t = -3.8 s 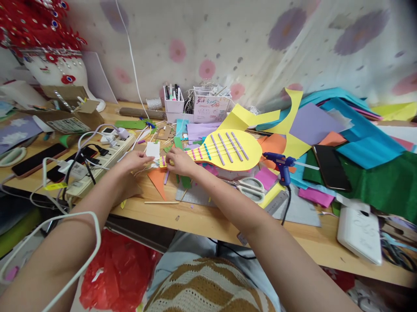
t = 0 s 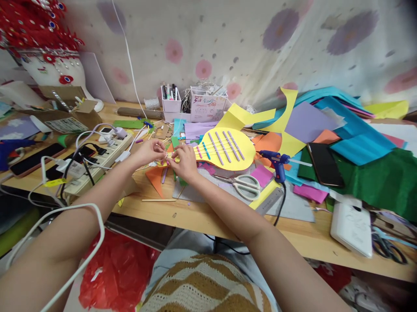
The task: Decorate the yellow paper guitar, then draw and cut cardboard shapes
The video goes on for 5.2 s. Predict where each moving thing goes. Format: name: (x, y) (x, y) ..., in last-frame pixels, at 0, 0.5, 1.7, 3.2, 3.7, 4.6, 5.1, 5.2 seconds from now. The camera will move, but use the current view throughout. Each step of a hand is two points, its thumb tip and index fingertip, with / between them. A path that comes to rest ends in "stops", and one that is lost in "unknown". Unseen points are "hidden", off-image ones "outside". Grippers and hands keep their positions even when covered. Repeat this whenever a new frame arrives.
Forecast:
yellow paper guitar: (217, 150) (216, 151) (229, 132) (239, 132) stops
right hand: (169, 158)/(171, 157) (170, 156)/(171, 157) (201, 151)/(191, 143) (208, 165)/(206, 165) stops

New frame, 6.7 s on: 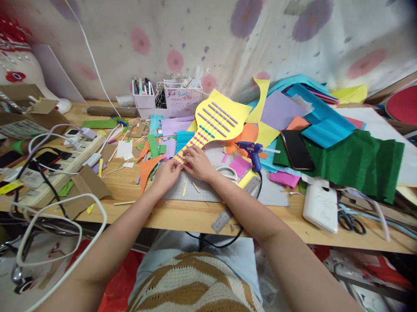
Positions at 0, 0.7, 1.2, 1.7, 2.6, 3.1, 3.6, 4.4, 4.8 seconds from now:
left hand: (180, 167)/(179, 170) (181, 162)/(181, 161) (178, 165)/(178, 166) (181, 165)/(178, 166) (178, 167)/(177, 169) (179, 168)/(176, 171) (178, 169)/(177, 173) (176, 168)/(172, 173) (174, 171)/(170, 178)
right hand: (183, 165)/(184, 167) (183, 164)/(183, 165) (185, 162)/(183, 163) (187, 160)/(183, 160) (186, 156)/(187, 159) (188, 158)/(186, 158) (183, 166)/(182, 166) stops

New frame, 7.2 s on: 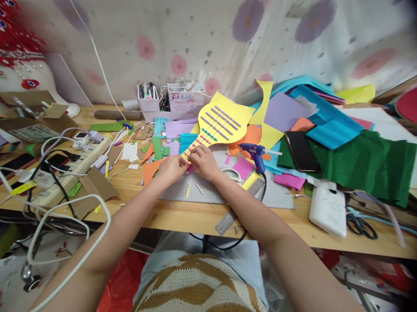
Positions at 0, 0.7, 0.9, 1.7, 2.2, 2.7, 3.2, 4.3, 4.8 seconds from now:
left hand: (189, 165)/(185, 165) (186, 165)/(186, 166) (186, 165)/(185, 166) (186, 167)/(184, 159) (186, 168)/(184, 156) (186, 168)/(178, 156) (180, 169)/(170, 159) (175, 170)/(170, 162) (178, 169)/(174, 168)
right hand: (190, 159)/(188, 161) (188, 163)/(186, 161) (186, 165)/(185, 163) (187, 167)/(186, 168) (186, 167)/(186, 168) (186, 169)/(185, 169) (188, 167)/(188, 168) (180, 169)/(180, 169) (180, 169)/(180, 169)

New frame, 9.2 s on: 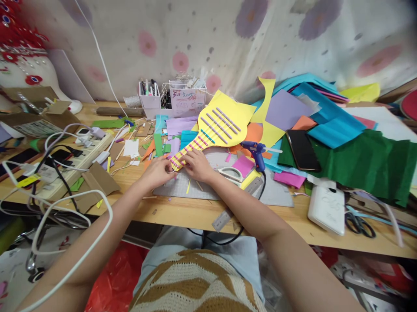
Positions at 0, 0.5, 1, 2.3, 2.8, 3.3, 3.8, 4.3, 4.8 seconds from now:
yellow paper guitar: (213, 130) (213, 131) (213, 131) (213, 131) (213, 129) (212, 131) (213, 130) (211, 129) (176, 132)
left hand: (177, 173)/(170, 174) (175, 171)/(171, 174) (173, 172)/(170, 174) (180, 155)/(183, 147) (184, 157)/(187, 147) (188, 152)/(193, 143) (193, 146)/(186, 139) (200, 153)/(188, 134) (186, 148)/(166, 140)
right hand: (184, 165)/(180, 163) (181, 170)/(180, 169) (178, 170)/(179, 170) (191, 155)/(188, 150) (216, 128)/(229, 121) (215, 126)/(227, 120) (211, 145)/(212, 140) (259, 162)/(267, 172) (248, 154)/(252, 157)

